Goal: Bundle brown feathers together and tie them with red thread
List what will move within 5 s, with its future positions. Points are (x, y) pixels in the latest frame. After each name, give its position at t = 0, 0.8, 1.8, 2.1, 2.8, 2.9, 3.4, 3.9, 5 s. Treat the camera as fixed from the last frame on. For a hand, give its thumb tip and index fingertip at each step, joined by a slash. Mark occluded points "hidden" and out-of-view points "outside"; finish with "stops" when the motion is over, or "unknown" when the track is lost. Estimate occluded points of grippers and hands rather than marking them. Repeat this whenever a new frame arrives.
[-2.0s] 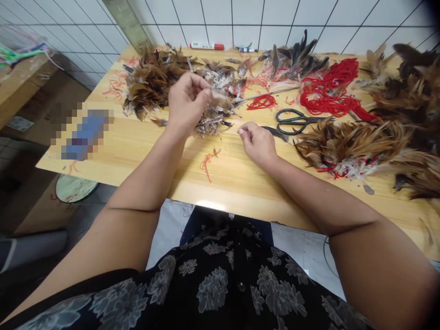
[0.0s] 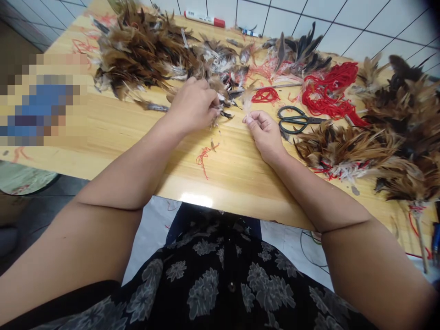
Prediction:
small bunch of brown feathers: (247, 104) (249, 102) (241, 116) (243, 114) (245, 114) (238, 105) (236, 102) (236, 101) (238, 108)
left hand: (218, 117)/(214, 112) (249, 102)/(228, 102) (230, 127)/(234, 120) (241, 116)/(234, 100) (254, 123)/(236, 121) (257, 118)/(235, 117) (254, 113)/(235, 119) (255, 113)/(233, 118) (255, 123)/(233, 120)
right hand: (238, 111)/(240, 122) (238, 109)/(246, 123) (223, 127)/(233, 133) (225, 126)/(236, 133) (228, 124)/(240, 132) (230, 124)/(238, 132) (223, 120)/(238, 131) (227, 118)/(237, 127) (235, 123)/(236, 127)

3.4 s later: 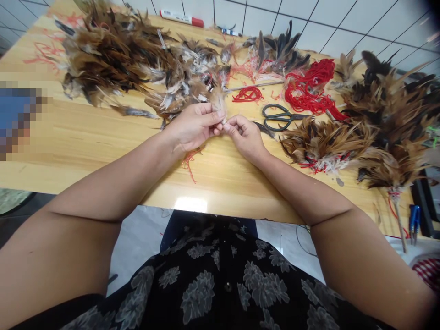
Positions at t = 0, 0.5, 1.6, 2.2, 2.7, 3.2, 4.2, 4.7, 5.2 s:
small bunch of brown feathers: (219, 103) (219, 101) (221, 108) (219, 104) (219, 104) (222, 106) (234, 103) stops
left hand: (238, 113)/(219, 119) (239, 113)/(218, 119) (239, 123)/(218, 121) (239, 114)/(218, 116) (240, 108)/(220, 118) unknown
right hand: (208, 121)/(225, 132) (211, 119)/(223, 127) (218, 124)/(222, 127) (214, 125)/(225, 131) (213, 126)/(225, 130) (209, 127)/(224, 130) (219, 109)/(229, 126) (215, 115)/(227, 129) (215, 112)/(227, 127)

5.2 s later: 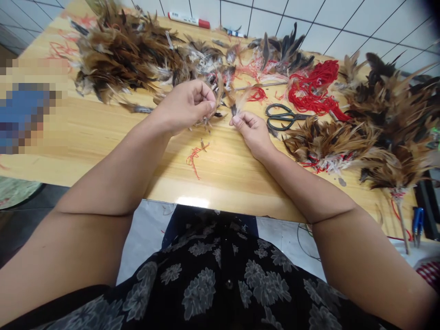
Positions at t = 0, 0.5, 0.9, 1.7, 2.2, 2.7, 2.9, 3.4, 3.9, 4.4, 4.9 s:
small bunch of brown feathers: (237, 103) (233, 106) (233, 107) (224, 102) (224, 103) (228, 109) (227, 109) (238, 101) (236, 103) (236, 103) (233, 104)
left hand: (224, 106)/(210, 104) (232, 120)/(219, 111) (233, 120)/(223, 115) (238, 113)/(221, 114) (243, 113)/(221, 118) (242, 119)/(224, 117) (243, 124)/(225, 117) (210, 116)/(197, 114) (203, 121)/(203, 123) (229, 119)/(220, 114) (234, 121)/(218, 113)
right hand: (220, 111)/(231, 126) (219, 114)/(230, 126) (214, 121)/(229, 128) (213, 123)/(224, 128) (211, 124)/(226, 129) (211, 126)/(233, 131) (215, 122)/(231, 130) (221, 110)/(233, 124) (219, 113)/(230, 126) (222, 116)/(230, 126) (219, 117)/(231, 127)

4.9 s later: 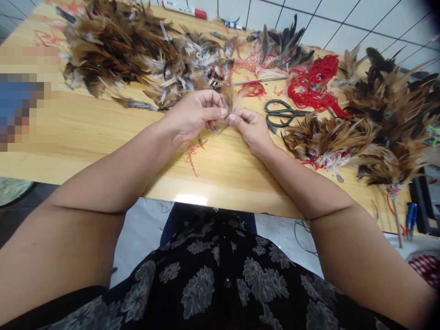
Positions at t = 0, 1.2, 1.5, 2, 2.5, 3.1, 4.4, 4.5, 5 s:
left hand: (232, 118)/(216, 109) (234, 120)/(219, 111) (216, 130)/(214, 128) (217, 124)/(214, 121) (233, 115)/(219, 109) (239, 116)/(219, 112) (218, 135)/(222, 141) (217, 133)/(220, 138) (219, 116)/(220, 121)
right hand: (217, 113)/(229, 123) (211, 120)/(230, 126) (219, 106)/(232, 120) (220, 106)/(232, 121) (218, 108)/(231, 121) (214, 112)/(234, 123) (219, 110)/(234, 122) (218, 110)/(234, 122) (212, 115)/(232, 126)

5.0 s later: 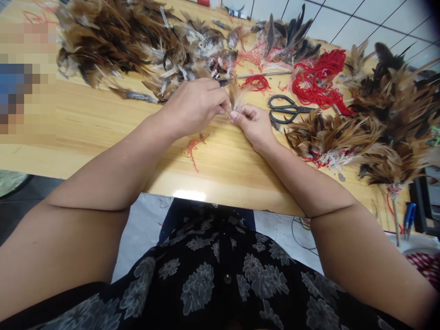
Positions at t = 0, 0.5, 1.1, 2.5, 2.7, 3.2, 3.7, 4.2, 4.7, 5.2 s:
small bunch of brown feathers: (235, 98) (234, 101) (233, 97) (242, 89) (242, 89) (243, 89) (240, 92) (235, 96) (240, 92) (233, 98)
left hand: (221, 110)/(222, 116) (220, 98)/(228, 99) (243, 114)/(222, 113) (223, 96)/(209, 97) (224, 73)/(201, 75) (231, 79)/(205, 79) (242, 113)/(226, 106) (234, 112)/(221, 113) (241, 107)/(219, 102) (239, 116)/(219, 110)
right hand: (214, 109)/(235, 121) (213, 115)/(234, 122) (210, 116)/(234, 124) (222, 102)/(234, 115) (224, 101)/(234, 115) (226, 100)/(234, 115) (221, 103)/(237, 118) (212, 111)/(235, 122) (218, 104)/(237, 119) (212, 114)/(236, 124)

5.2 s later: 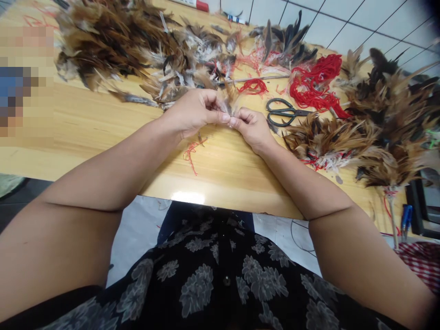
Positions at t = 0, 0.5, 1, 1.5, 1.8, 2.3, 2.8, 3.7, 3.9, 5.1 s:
small bunch of brown feathers: (232, 102) (232, 102) (238, 96) (239, 96) (237, 98) (233, 103) (232, 103) (237, 95) (238, 94) (237, 103)
left hand: (237, 119)/(218, 113) (230, 92)/(209, 90) (205, 92)/(199, 92) (221, 100)/(224, 106) (221, 110)/(223, 115) (224, 115)/(231, 108) (229, 107)/(227, 110) (195, 80)/(193, 85) (191, 85)/(189, 86) (225, 119)/(228, 119)
right hand: (210, 117)/(235, 126) (211, 119)/(234, 127) (223, 109)/(236, 122) (223, 108)/(237, 122) (216, 111)/(235, 124) (210, 122)/(232, 127) (210, 118)/(234, 126) (218, 108)/(237, 122) (220, 108)/(237, 121) (209, 120)/(234, 126)

